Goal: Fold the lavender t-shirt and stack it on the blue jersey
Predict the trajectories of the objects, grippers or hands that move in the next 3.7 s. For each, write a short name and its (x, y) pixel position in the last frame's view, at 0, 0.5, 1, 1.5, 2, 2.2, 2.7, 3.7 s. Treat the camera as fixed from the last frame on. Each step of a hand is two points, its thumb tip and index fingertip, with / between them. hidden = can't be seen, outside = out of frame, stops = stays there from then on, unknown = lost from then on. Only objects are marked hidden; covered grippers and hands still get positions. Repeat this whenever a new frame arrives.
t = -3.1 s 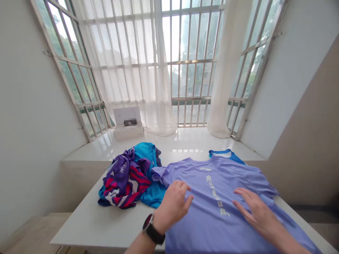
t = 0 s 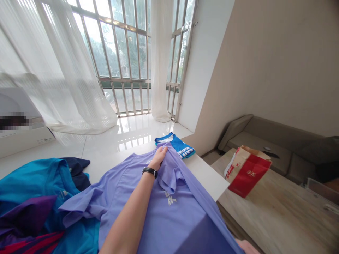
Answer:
lavender t-shirt: (164, 205) (164, 206) (158, 202) (156, 197) (155, 201) (152, 204) (148, 203) (152, 192)
left hand: (168, 146)/(167, 151) (167, 147)/(166, 151) (161, 158)/(158, 154) (159, 154)/(161, 151) (136, 166)/(137, 163) (136, 181)/(133, 171) (126, 189)/(116, 177) (135, 169)/(132, 162)

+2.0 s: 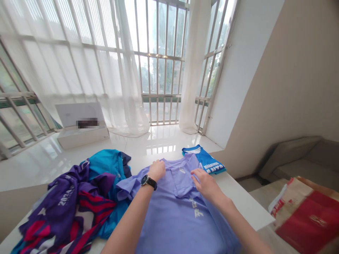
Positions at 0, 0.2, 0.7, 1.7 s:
lavender t-shirt: (180, 208) (177, 211) (172, 209) (176, 197)
left hand: (165, 169)/(166, 167) (165, 181)/(162, 173) (157, 186)/(149, 174) (164, 172)/(162, 165)
right hand: (194, 176)/(190, 175) (185, 178)/(182, 173) (179, 166)/(175, 163) (193, 157)/(195, 151)

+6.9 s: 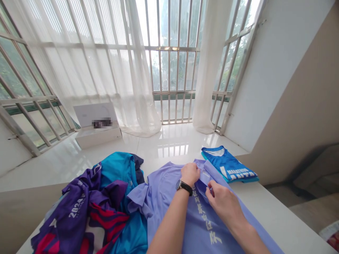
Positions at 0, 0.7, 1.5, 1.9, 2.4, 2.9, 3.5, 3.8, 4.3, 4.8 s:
lavender t-shirt: (196, 215) (199, 212) (197, 212) (199, 211) (200, 213) (200, 215) (198, 219) (198, 220) (202, 223) (198, 234)
left hand: (200, 169)/(198, 170) (201, 174)/(201, 171) (196, 170)/(200, 166) (197, 174)/(196, 174) (194, 171)/(192, 170) (191, 172)/(190, 170) (196, 171)/(194, 167) (213, 177)/(207, 169) (208, 174)/(203, 165) (149, 201)/(148, 190)
right hand: (209, 188)/(208, 192) (211, 178)/(205, 173) (212, 172)/(212, 171) (213, 165)/(218, 164) (210, 161)/(214, 161) (209, 162)/(211, 162) (222, 202)/(219, 200) (227, 207)/(222, 206) (230, 212)/(225, 210) (177, 193)/(175, 195)

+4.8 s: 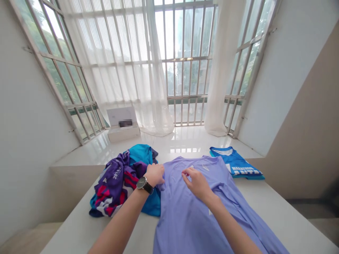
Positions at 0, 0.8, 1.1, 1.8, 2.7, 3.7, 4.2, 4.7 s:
lavender t-shirt: (199, 208) (201, 201) (201, 203) (202, 204) stops
left hand: (162, 180)/(162, 172) (184, 168)/(187, 163) (175, 172)/(175, 162) (167, 169)/(173, 165) (173, 166)/(172, 167) (176, 165)/(174, 166) (176, 168)/(174, 168) (176, 162)/(171, 167)
right hand: (184, 175)/(182, 177) (187, 163)/(176, 173) (176, 173)/(178, 176) (181, 176)/(183, 177) (185, 177)/(187, 178) (193, 170)/(193, 173) (188, 172)/(194, 178) (191, 171)/(197, 175)

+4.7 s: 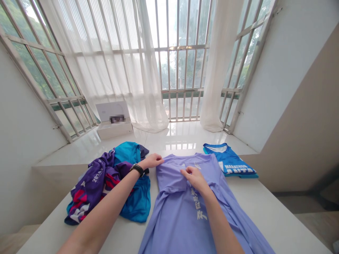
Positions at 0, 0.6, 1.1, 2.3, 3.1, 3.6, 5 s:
lavender t-shirt: (193, 206) (193, 206) (193, 203) (194, 202) (193, 209) (181, 198) (178, 223)
left hand: (166, 161)/(161, 165) (164, 174)/(164, 169) (167, 161)/(162, 165) (174, 160)/(172, 160) (187, 176)/(181, 165) unknown
right hand: (181, 170)/(187, 175) (178, 182)/(183, 181) (183, 168)/(183, 162) (181, 175)/(180, 167) (198, 168)/(195, 164) (181, 164)/(184, 156) outside

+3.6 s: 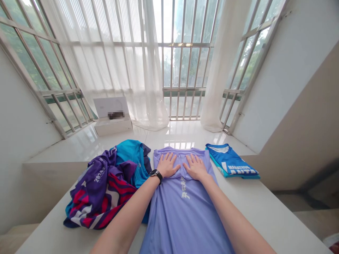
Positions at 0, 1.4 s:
lavender t-shirt: (184, 198) (191, 226)
right hand: (184, 163)/(187, 156) outside

